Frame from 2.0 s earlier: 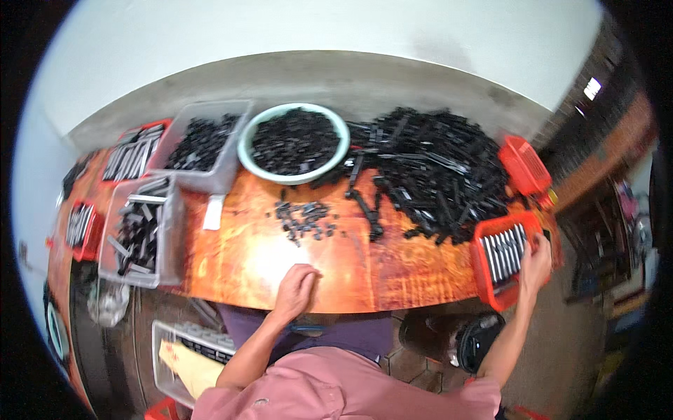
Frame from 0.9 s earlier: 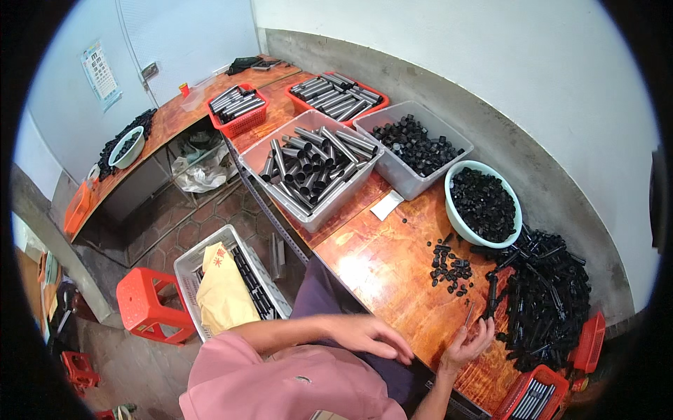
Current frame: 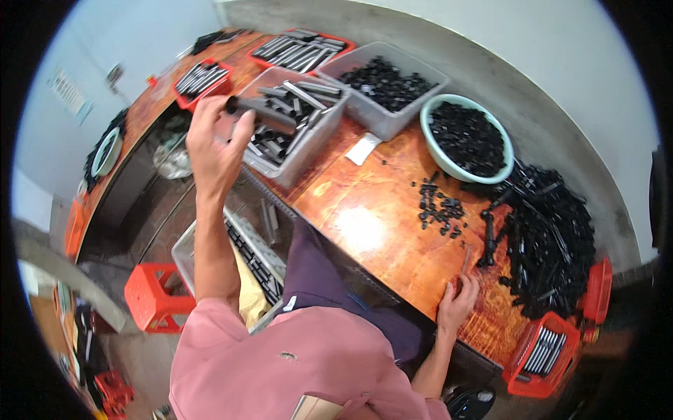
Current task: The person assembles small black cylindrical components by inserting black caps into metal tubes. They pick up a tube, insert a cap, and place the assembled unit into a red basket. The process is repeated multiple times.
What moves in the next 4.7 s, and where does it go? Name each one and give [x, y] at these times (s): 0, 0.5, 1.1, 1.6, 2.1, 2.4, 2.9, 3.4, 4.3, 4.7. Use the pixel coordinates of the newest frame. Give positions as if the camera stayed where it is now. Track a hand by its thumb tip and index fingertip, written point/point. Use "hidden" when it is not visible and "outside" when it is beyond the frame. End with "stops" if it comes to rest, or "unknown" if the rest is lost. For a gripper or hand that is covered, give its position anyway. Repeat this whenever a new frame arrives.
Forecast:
gray metal tube with side slot: [263, 113] [397, 231] [396, 236] [392, 235] [398, 243] [388, 244] [391, 261] [396, 253] [400, 221] [406, 229]
long black plastic insert: [489, 236] [489, 236] [489, 236] [500, 240] [423, 265] [420, 264] [426, 280] [470, 279] [405, 274] [406, 284]
left hand: [250, 111]/[236, 102] [396, 206]/[411, 216] [395, 216]/[407, 219] [397, 221]/[406, 219] [407, 231]/[416, 225] [396, 242]/[404, 230] [402, 276]/[404, 269] [396, 233]/[410, 237] [393, 202]/[407, 198] [400, 210]/[417, 204]
right hand: [451, 285]/[463, 277] [451, 284]/[461, 275] [480, 275]/[488, 269] [495, 262]/[494, 264] [443, 283]/[422, 291] [452, 277]/[428, 283] [462, 277]/[443, 277] [454, 278]/[450, 276] [402, 289]/[407, 281] [401, 289]/[405, 284]

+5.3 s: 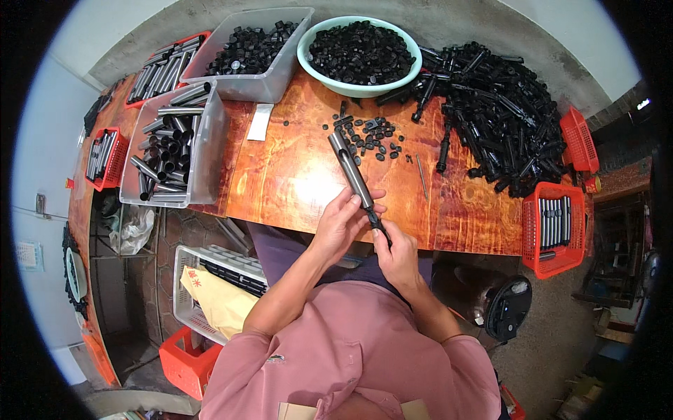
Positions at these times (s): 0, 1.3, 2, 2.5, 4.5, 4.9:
gray metal tube with side slot: [351, 171] [351, 175] [383, 193] [394, 187] [382, 184] [328, 184]
long black plastic insert: [379, 226] [380, 230] [381, 261] [371, 254] [369, 251] [365, 230]
left hand: [357, 193]/[366, 178] [374, 215]/[369, 182] [387, 237]/[394, 214] [380, 222]/[391, 216] [371, 212]/[383, 218] [297, 160]/[330, 158]
right hand: [377, 231]/[378, 220] [376, 235]/[380, 222] [385, 201]/[373, 196] [392, 191]/[385, 187] [382, 196]/[377, 187] [366, 238]/[363, 221]

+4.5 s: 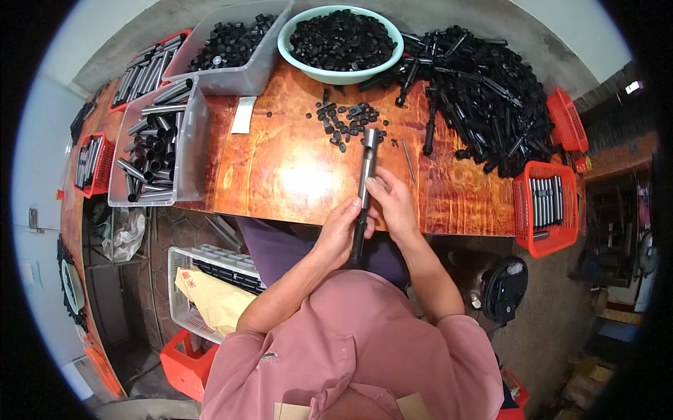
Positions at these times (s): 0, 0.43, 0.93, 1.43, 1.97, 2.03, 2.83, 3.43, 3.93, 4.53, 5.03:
gray metal tube with side slot: [368, 169] [314, 172] [324, 180] [322, 173] [322, 177] [322, 178] [324, 181] [341, 190] [361, 201] [344, 187] [333, 183]
long black plastic insert: [359, 237] [354, 217] [362, 224] [361, 212] [356, 221] [356, 222] [356, 232] [367, 241] [367, 235] [368, 230] [366, 220]
left hand: [359, 198]/[371, 203] [282, 149]/[315, 145] [285, 153]/[315, 161] [299, 148]/[313, 151] [298, 149]/[316, 150] [297, 150]/[316, 151] [295, 154]/[324, 156] [308, 158]/[346, 164] [329, 168]/[370, 179] [309, 156]/[343, 157] [296, 158]/[329, 156]
right hand: [369, 181]/[364, 173] [355, 225]/[352, 208] [384, 217]/[383, 183] [380, 200]/[365, 193] [360, 211]/[346, 224] [359, 212]/[346, 225] [361, 219]/[360, 200] [390, 217]/[383, 190] [402, 220]/[397, 185] [360, 232]/[380, 210] [355, 222]/[374, 213]

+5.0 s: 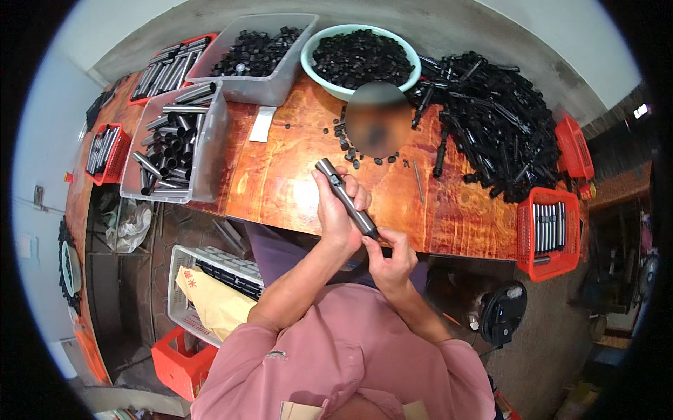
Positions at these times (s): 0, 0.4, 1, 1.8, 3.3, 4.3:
left hand: [312, 171]/[344, 172] [316, 171]/[351, 172] [322, 173]/[357, 174] [319, 174]/[353, 175] [376, 192]/[362, 199] [331, 170]/[356, 169]
right hand: [364, 237]/[382, 229] [368, 240]/[387, 234] [370, 242]/[389, 236] [368, 240]/[383, 229] [370, 227]/[376, 216] [375, 223]/[374, 219]

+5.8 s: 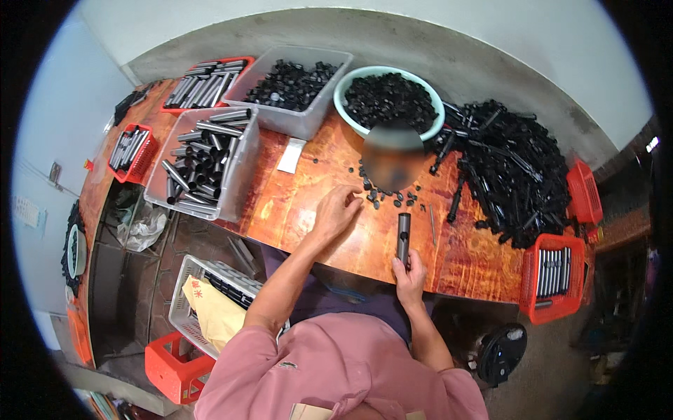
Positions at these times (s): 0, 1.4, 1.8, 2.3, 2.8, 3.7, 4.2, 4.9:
gray metal tube with side slot: [403, 240] [393, 247] [387, 258] [384, 259] [380, 259] [382, 266] [388, 270] [387, 278]
round black end cap: hidden [322, 129] [366, 224] [371, 227] [364, 230] [367, 239] [385, 264] [381, 262]
left hand: [358, 199]/[356, 191] [327, 132]/[326, 120] [358, 223]/[359, 217] [363, 232]/[365, 223] [361, 222]/[368, 221] [363, 226]/[379, 232] [390, 280]/[402, 250] [381, 272]/[398, 257]
right hand: [395, 258]/[399, 256] [387, 263]/[395, 255] [382, 274]/[390, 261] [379, 276]/[389, 262] [376, 277]/[390, 260] [379, 280]/[388, 266] [379, 279]/[386, 255] [378, 291]/[389, 268]

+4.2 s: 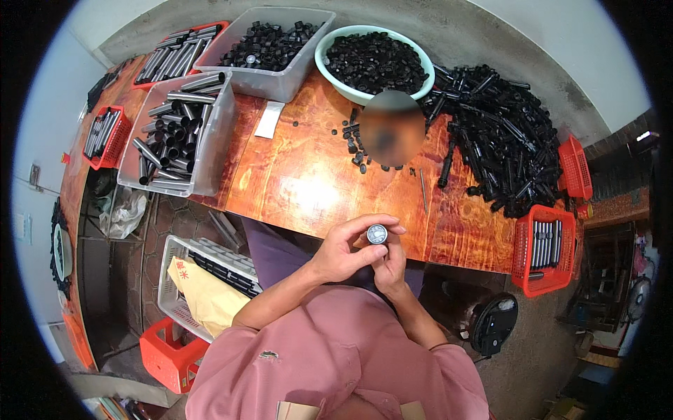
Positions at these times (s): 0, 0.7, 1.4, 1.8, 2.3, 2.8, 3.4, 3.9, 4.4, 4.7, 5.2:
gray metal tube with side slot: [379, 240] [378, 249] [378, 245] [377, 255] [377, 250] [368, 247] [374, 256] [379, 264] [376, 256] [373, 247] [360, 250]
round black end cap: [376, 234] [372, 233] [368, 225] [365, 239] hidden hidden hidden [379, 250] [371, 245] hidden hidden
left hand: [382, 252]/[395, 219] [373, 244]/[389, 226] [371, 237]/[382, 219] [365, 251]/[380, 233] [369, 219]/[382, 232] [363, 207]/[374, 222] [384, 240]/[366, 268] [358, 208]/[396, 230] [394, 242]/[397, 243] [375, 219]/[384, 228] [349, 217]/[363, 224]
right hand: [369, 249]/[375, 223] [369, 262]/[378, 237] [370, 262]/[375, 246] [369, 270]/[373, 243] [367, 260]/[382, 245] [361, 249]/[371, 232] [354, 271]/[360, 269] [356, 268]/[360, 256] [354, 258]/[362, 240] [370, 244]/[375, 235] [363, 253]/[370, 248]

